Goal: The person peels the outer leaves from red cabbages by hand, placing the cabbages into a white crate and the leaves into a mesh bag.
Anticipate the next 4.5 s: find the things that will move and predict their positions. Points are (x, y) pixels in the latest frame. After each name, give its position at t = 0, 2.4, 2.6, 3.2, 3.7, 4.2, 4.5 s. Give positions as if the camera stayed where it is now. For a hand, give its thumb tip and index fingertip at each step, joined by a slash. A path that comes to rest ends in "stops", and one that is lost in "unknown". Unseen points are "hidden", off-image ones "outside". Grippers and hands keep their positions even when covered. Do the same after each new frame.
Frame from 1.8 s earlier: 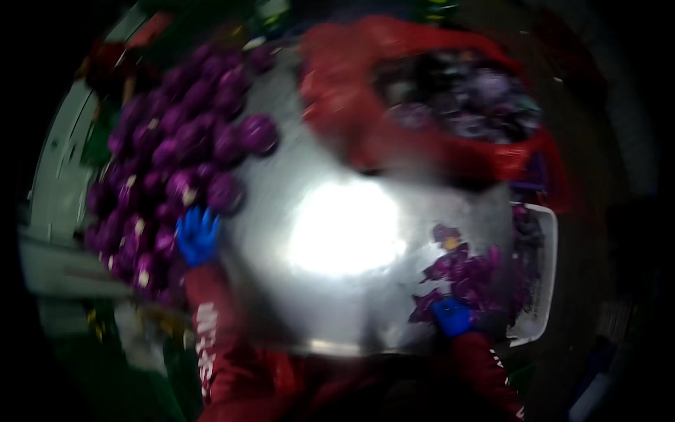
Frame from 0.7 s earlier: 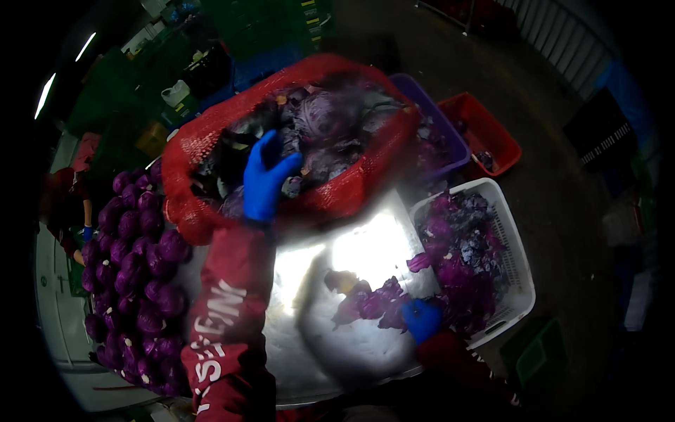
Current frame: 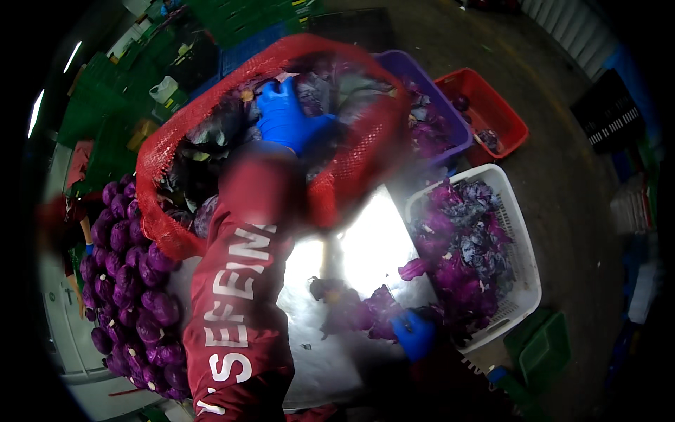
red cabbage: (311, 97) (332, 346) (331, 347) (328, 349) (319, 368) stops
small knife: hidden (367, 355) (364, 348) (361, 334) hidden hidden hidden
bunch of purple cabbage leaves: (366, 313) (366, 313) (366, 313) (366, 313) (417, 313) (431, 327) (431, 327)
left hand: (328, 115)/(289, 77) (321, 357)/(301, 331) (319, 357)/(302, 329) (314, 362)/(298, 335) (330, 382)/(289, 364) (322, 396)/(291, 364) (332, 388)/(299, 362)
right hand: (396, 321)/(401, 321) (361, 364)/(369, 363) (365, 360)/(371, 361) (358, 348)/(360, 333) (380, 338)/(379, 334) (330, 374)/(334, 356) (316, 381)/(319, 363)

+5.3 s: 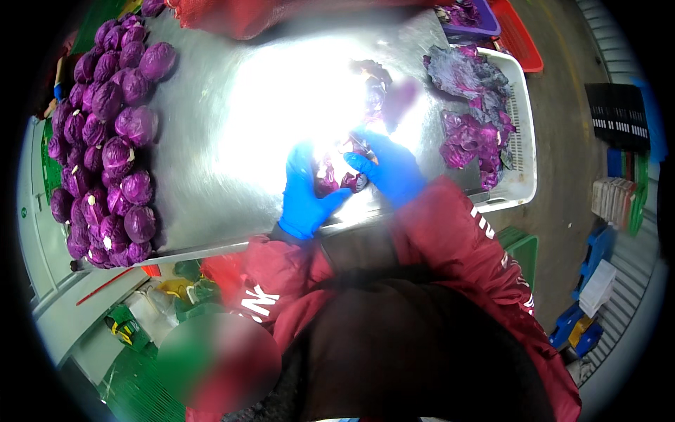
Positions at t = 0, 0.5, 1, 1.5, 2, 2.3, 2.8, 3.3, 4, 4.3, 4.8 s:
red cabbage: (340, 167) (350, 160) (329, 167) (352, 157) (347, 166) (360, 156) (375, 160) (355, 158) (363, 164) (357, 156) (370, 139)
small knife: (361, 141) hidden hidden hidden (416, 121) (374, 131) (386, 128) (396, 125) (384, 134) (378, 139) (370, 136)
left hand: (346, 190)/(308, 137) (368, 176)/(338, 139) (334, 195)/(299, 148) (381, 168)/(348, 126) (358, 194)/(327, 141) (374, 184)/(339, 121) (378, 191)/(360, 130) (355, 188)/(330, 128) (372, 191)/(357, 128) (372, 176)/(329, 117) (391, 159)/(355, 115)
right hand: (349, 159)/(357, 130) (369, 144)/(371, 125) (397, 112)/(411, 100) (360, 145)/(368, 124) (402, 130)/(418, 121) (367, 143)/(373, 117) (380, 136)/(385, 123) (383, 133)/(392, 117) (393, 132)/(388, 135) (369, 153)/(372, 121) (378, 154)/(398, 128)

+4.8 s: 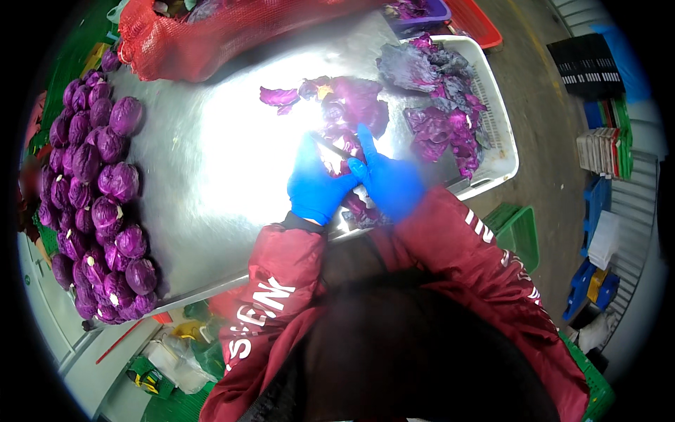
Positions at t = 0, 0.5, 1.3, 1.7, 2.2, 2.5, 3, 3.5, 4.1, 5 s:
red cabbage: (337, 154) (338, 175) (338, 158) (342, 157) (339, 183) (333, 183) (331, 183) (329, 184) (329, 179) (325, 169)
small knife: (337, 151) (341, 151) (345, 151) (342, 132) (388, 114) (358, 132) (366, 140) (368, 147) (371, 159) (375, 160)
left hand: (361, 170)/(319, 134) (349, 204)/(303, 149) (360, 178)/(324, 128) (366, 169)/(327, 116) (350, 212)/(310, 158) (342, 210)/(306, 158) (339, 214)/(304, 167) (336, 215)/(302, 165) (339, 210)/(303, 155) (326, 196)/(298, 143)
right hand: (348, 167)/(364, 137) (367, 127)/(377, 129) (351, 163)/(361, 127) (348, 143)/(358, 123) (373, 123)/(380, 118) (345, 151)/(359, 130) (351, 156)/(361, 142) (360, 155)/(359, 157) (361, 186)/(359, 143) (361, 173)/(359, 135)

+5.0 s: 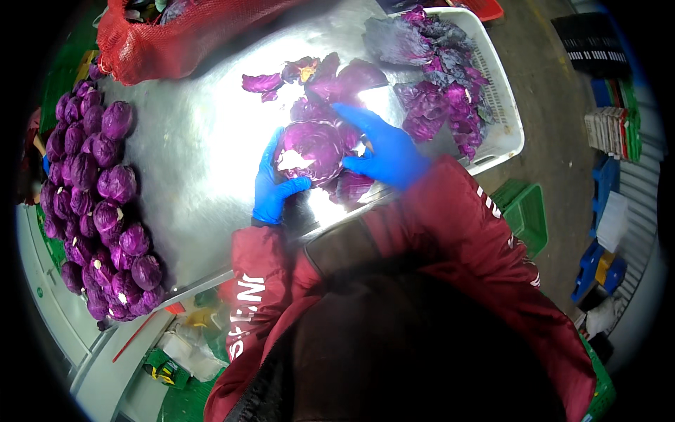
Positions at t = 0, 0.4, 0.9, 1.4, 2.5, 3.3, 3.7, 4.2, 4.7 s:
red cabbage: (310, 154) (315, 156) (316, 150) (315, 143) (315, 171) (298, 179) (300, 163) (307, 157) (324, 168)
small knife: (362, 141) (345, 129) (348, 114) (357, 132) (349, 157) (330, 153) (324, 140) (326, 143) hidden
left hand: (312, 182)/(282, 129) (318, 187)/(295, 127) (314, 179)/(293, 123) (337, 158)/(298, 113) (335, 184)/(285, 141) (314, 211)/(265, 177) (324, 165)/(271, 134) (337, 166)/(284, 138) (350, 187)/(302, 144)
right hand: (347, 156)/(343, 116) (348, 151)/(346, 126) (338, 131)/(336, 106) (346, 133)/(350, 129) (335, 171)/(345, 159) (319, 169)/(321, 155) (324, 159)/(332, 129) (324, 159)/(328, 129) (338, 122)/(340, 121)

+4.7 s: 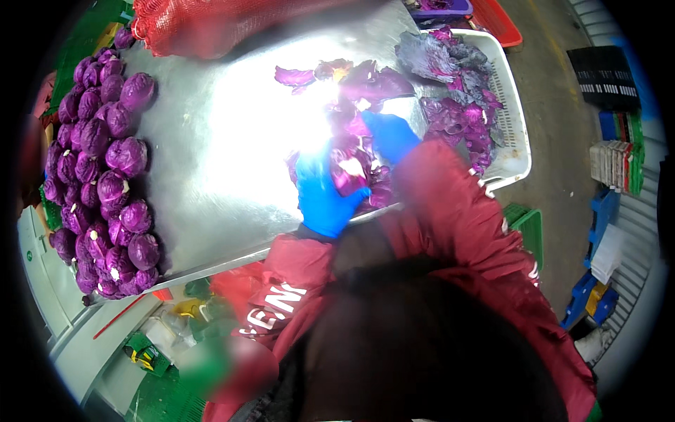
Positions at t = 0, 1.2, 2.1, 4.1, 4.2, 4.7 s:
red cabbage: (343, 169) (306, 153) (339, 169) (331, 168) stops
small knife: hidden (362, 136) (330, 104) (336, 127) (336, 129) (380, 116)
left hand: (365, 190)/(324, 143) (328, 172)/(275, 141) (353, 186)/(323, 140) (341, 185)/(313, 137) (341, 184)/(315, 137) (343, 188)/(309, 146)
right hand: (358, 127)/(358, 126) (359, 146)/(358, 131) (342, 126)/(348, 115) (334, 160)/(338, 133) (335, 159)/(341, 135) (367, 128)/(372, 121)

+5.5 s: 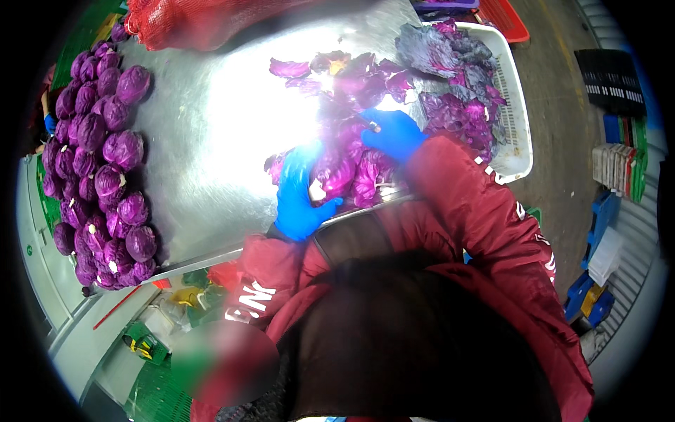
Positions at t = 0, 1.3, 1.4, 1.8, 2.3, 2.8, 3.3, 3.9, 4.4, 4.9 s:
red cabbage: (329, 175) (306, 183) (297, 186) (290, 174) (298, 169) (259, 182) (322, 171) (342, 119) (346, 126) (344, 135)
small knife: (365, 121) hidden hidden hidden hidden (417, 97) (327, 158) (349, 121) (344, 124) (335, 84)
left hand: (335, 197)/(316, 152) (327, 200)/(288, 162) (314, 196)/(278, 162) (314, 174)/(286, 145) (316, 180)/(278, 153) (224, 191)/(253, 162) (295, 179)/(311, 168) (362, 137)/(319, 93) (367, 142)/(320, 97) (364, 161)/(322, 114)
right hand: (361, 137)/(360, 117) (328, 154)/(326, 127) (343, 148)/(339, 123) (373, 126)/(373, 110) (374, 136)/(379, 117) (409, 110)/(412, 87) (325, 164)/(323, 128) (358, 138)/(370, 102) (358, 140)/(369, 111) (358, 99)/(361, 97)

